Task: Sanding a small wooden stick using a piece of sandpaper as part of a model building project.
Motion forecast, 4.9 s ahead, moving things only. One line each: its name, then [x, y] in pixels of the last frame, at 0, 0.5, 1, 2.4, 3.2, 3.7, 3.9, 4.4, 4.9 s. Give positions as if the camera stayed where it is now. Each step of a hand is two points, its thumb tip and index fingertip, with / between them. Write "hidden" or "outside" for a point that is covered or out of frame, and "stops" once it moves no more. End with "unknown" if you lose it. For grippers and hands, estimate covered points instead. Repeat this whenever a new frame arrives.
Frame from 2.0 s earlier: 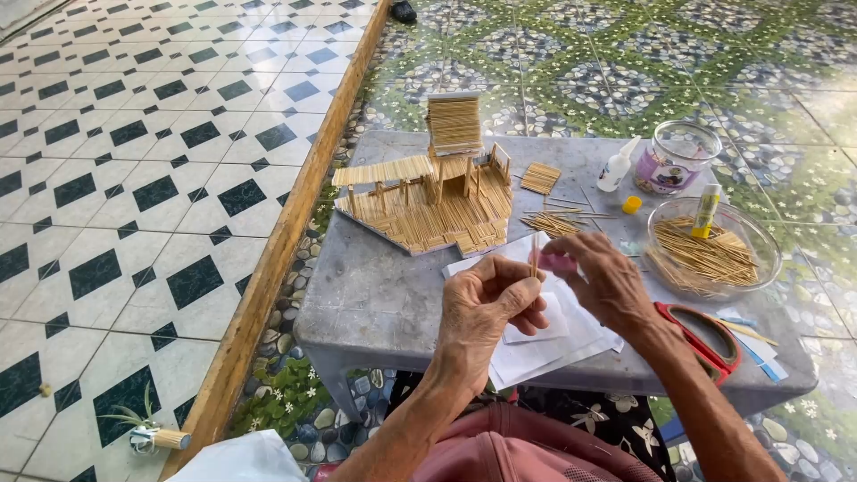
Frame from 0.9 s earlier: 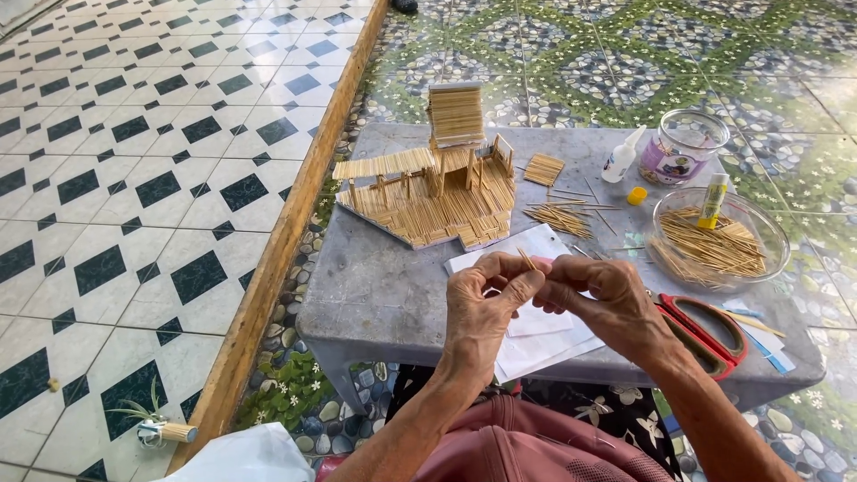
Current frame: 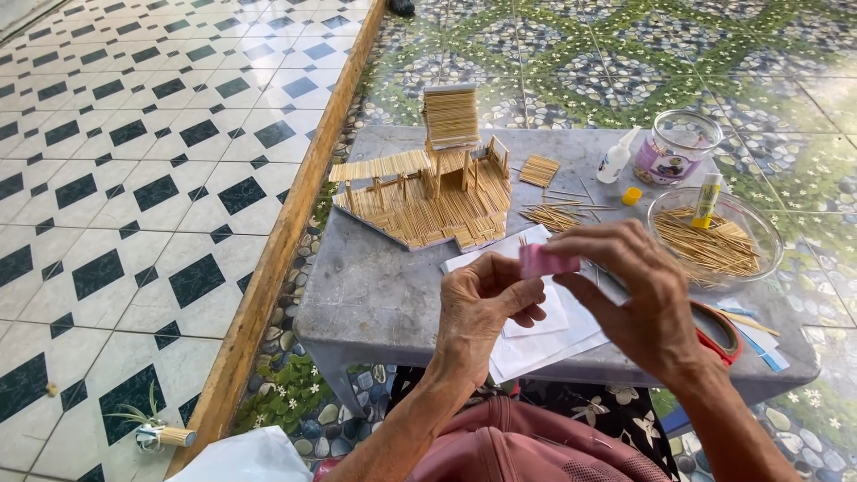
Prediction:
pink sanding block: [548, 260] [563, 229] [541, 270] stops
small bunch of thin wooden sticks: [524, 248] [535, 259] [546, 259] [562, 280] hidden hidden hidden hidden hidden
left hand: [546, 283]/[534, 279] [541, 283]/[545, 279] [551, 283]/[555, 283] [561, 291]/[562, 286] [507, 264]/[513, 246] [509, 258]/[518, 246] [516, 258]/[526, 250] [523, 255]/[528, 248] [525, 266]/[530, 259]
right hand: [557, 277]/[555, 247] [569, 248]/[573, 220] [547, 271]/[540, 234] [565, 276]/[570, 267] [578, 221]/[582, 220] [614, 211]/[612, 211] [695, 215]/[694, 211] [698, 243]/[698, 245] [698, 246]/[699, 249]

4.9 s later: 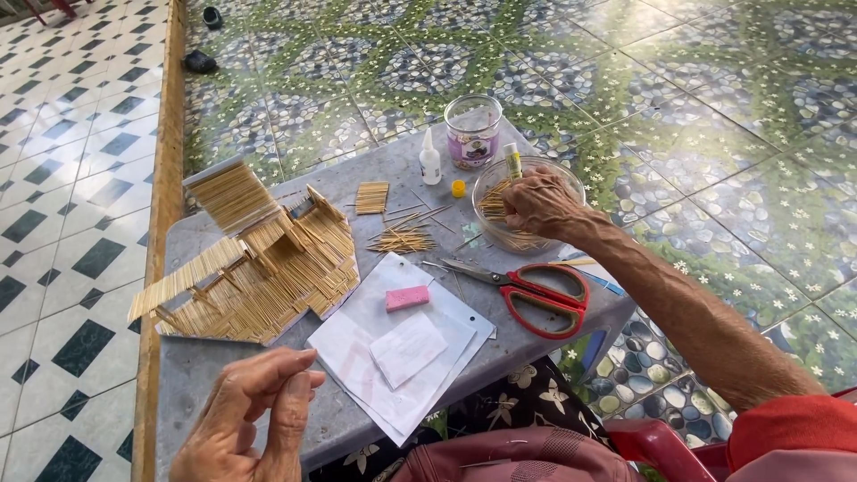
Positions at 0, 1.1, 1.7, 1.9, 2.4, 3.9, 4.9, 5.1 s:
pink sanding block: [407, 297] [407, 297] [407, 297] [407, 297] [407, 297] [407, 297] [408, 293] [393, 276]
small bunch of thin wooden sticks: hidden [473, 223] [353, 336] [348, 350] [343, 370] [367, 352] [329, 340] [322, 340]
left hand: [304, 373]/[312, 358] [359, 359]/[368, 350] [365, 354]/[363, 352] [364, 356]/[362, 358] [347, 361]/[356, 364] [377, 368]/[374, 349] [344, 359]/[343, 348] [336, 358]/[336, 347]
right hand: [519, 215]/[521, 218] [468, 199]/[468, 199] [342, 340]/[346, 338] [337, 353]/[337, 342] [351, 350]/[324, 337] [362, 335]/[367, 327] [396, 315]/[391, 295] [380, 298]/[372, 282]

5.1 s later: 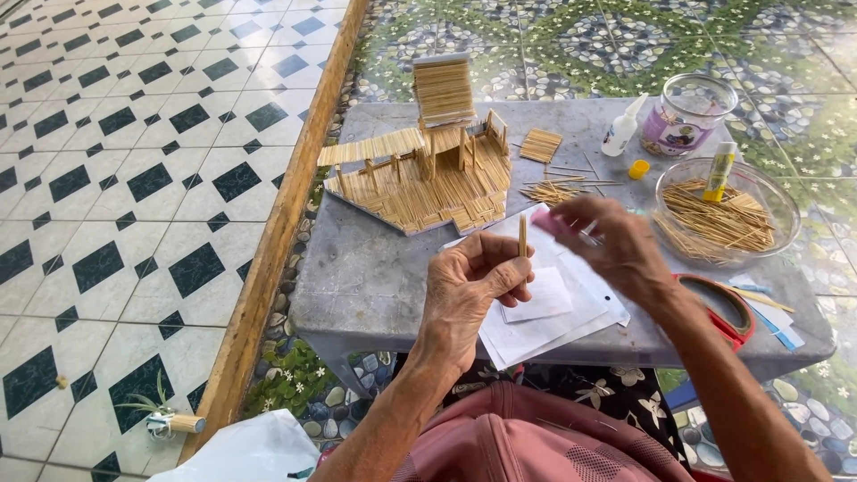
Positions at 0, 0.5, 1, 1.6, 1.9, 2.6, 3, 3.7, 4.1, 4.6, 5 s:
pink sanding block: [553, 224] [585, 206] [542, 251] [560, 245] [567, 238] [545, 249] [569, 211] [533, 242] [533, 242] [533, 242] [588, 219]
small bunch of thin wooden sticks: [522, 240] [536, 250] [539, 270] [540, 267] [535, 254] [536, 237] [545, 249] [530, 263] [516, 260] [515, 242] [523, 241]
left hand: [532, 259]/[529, 252] [545, 276]/[535, 271] [550, 273]/[540, 273] [545, 276]/[538, 271] [544, 274]/[539, 271] [538, 265]/[537, 267] [534, 266]/[531, 271] [515, 261]/[515, 272] [547, 260]/[530, 263] [528, 257]/[521, 256] [539, 266]/[541, 260]
right hand: [552, 234]/[549, 216] [589, 222]/[589, 194] [564, 258]/[555, 236] [574, 262]/[576, 235] [575, 250]/[577, 230] [566, 259]/[554, 236] [577, 231]/[574, 203] [558, 265]/[540, 253] [545, 271]/[535, 267] [532, 281]/[520, 271] [600, 243]/[610, 196]

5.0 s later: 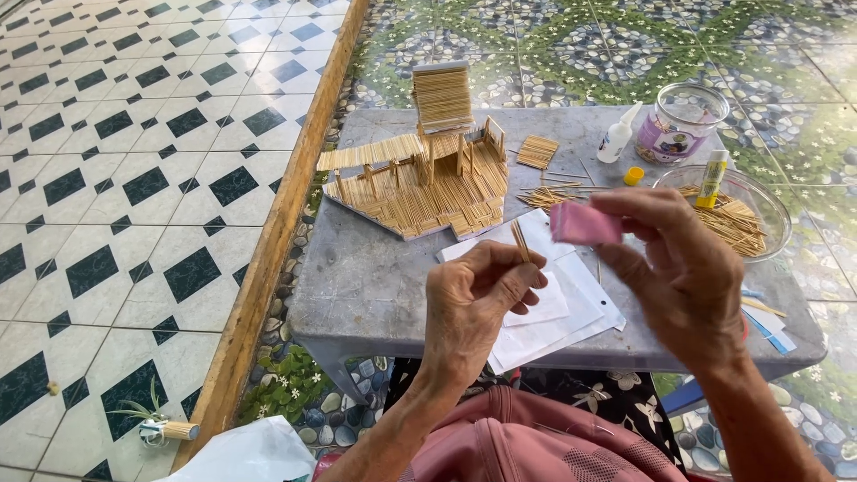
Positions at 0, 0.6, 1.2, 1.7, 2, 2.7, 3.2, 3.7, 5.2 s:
pink sanding block: [585, 224] [545, 244] [538, 252] [574, 225] [571, 223] [555, 238] [557, 225] [537, 255] [581, 228]
small bunch of thin wooden sticks: [522, 245] [537, 268] [532, 242] [527, 248] [531, 252] [524, 251] [525, 248] [527, 237] [551, 259]
left hand: [537, 270]/[539, 263] [553, 287]/[542, 284] [548, 282]/[542, 278] [538, 275]/[544, 275] [538, 276]/[547, 279] [536, 276]/[534, 275] [533, 277]/[538, 275] [539, 279]/[531, 275] [550, 287]/[547, 291]
right hand: [597, 247]/[606, 201] [575, 250]/[560, 236] [560, 262]/[548, 241] [585, 242]/[590, 216] [582, 241]/[577, 221] [573, 249]/[572, 227] [572, 240]/[567, 216] [560, 267]/[549, 248] [604, 243]/[594, 221]

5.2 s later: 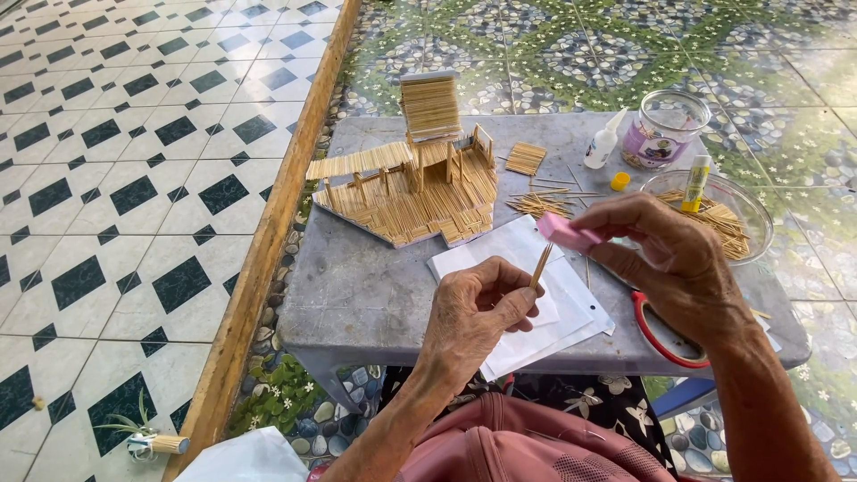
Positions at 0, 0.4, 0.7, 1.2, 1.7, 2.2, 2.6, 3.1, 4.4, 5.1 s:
pink sanding block: [569, 234] [563, 240] [566, 235] [531, 262] [554, 236] [537, 261] [537, 254] [551, 247] [520, 266] [520, 266]
small bunch of thin wooden sticks: [541, 265] [536, 268] [533, 261] [522, 243] [517, 255] [519, 242] [518, 245] [516, 251] [535, 276] hidden
left hand: [540, 293]/[538, 297] [540, 294]/[534, 298] [535, 287]/[535, 285] [531, 288]/[526, 283] [525, 290]/[523, 285] [526, 282]/[523, 283] [529, 286]/[523, 284] [525, 286]/[523, 284] [537, 291]/[531, 284] [448, 248]/[455, 233]
right hand: [593, 249]/[582, 227] [582, 256]/[573, 235] [584, 252]/[577, 226] [555, 276]/[541, 252] [563, 254]/[558, 229] [560, 276]/[549, 254] [557, 263]/[552, 243] [568, 260]/[567, 237] [536, 269]/[534, 274] [552, 192]/[553, 202]

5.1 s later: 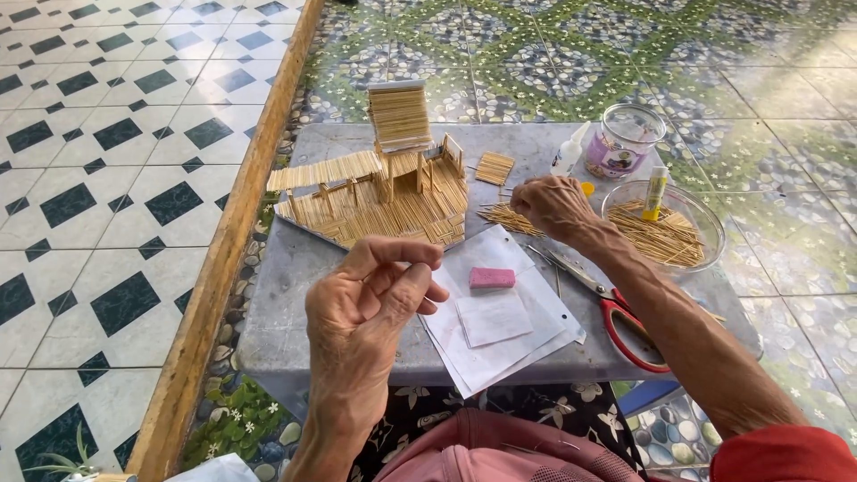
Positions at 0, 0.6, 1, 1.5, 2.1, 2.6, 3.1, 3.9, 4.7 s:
small bunch of thin wooden sticks: hidden hidden hidden hidden hidden hidden hidden [694, 196] [524, 318]
left hand: [429, 271]/[436, 255] [390, 271]/[395, 253] [389, 260]/[401, 255] [381, 269]/[387, 261] [358, 264]/[373, 270] [335, 270]/[347, 267] [348, 262]/[362, 269] [497, 292]/[502, 283] [531, 308]/[528, 303]
right hand: [523, 202]/[524, 212] [674, 217]/[668, 213] [648, 239]/[646, 241] [655, 239]/[649, 237] [659, 233]/[652, 231] [658, 253]/[655, 244] [666, 238]/[658, 242] [702, 181]/[695, 187] [528, 289]/[521, 288]

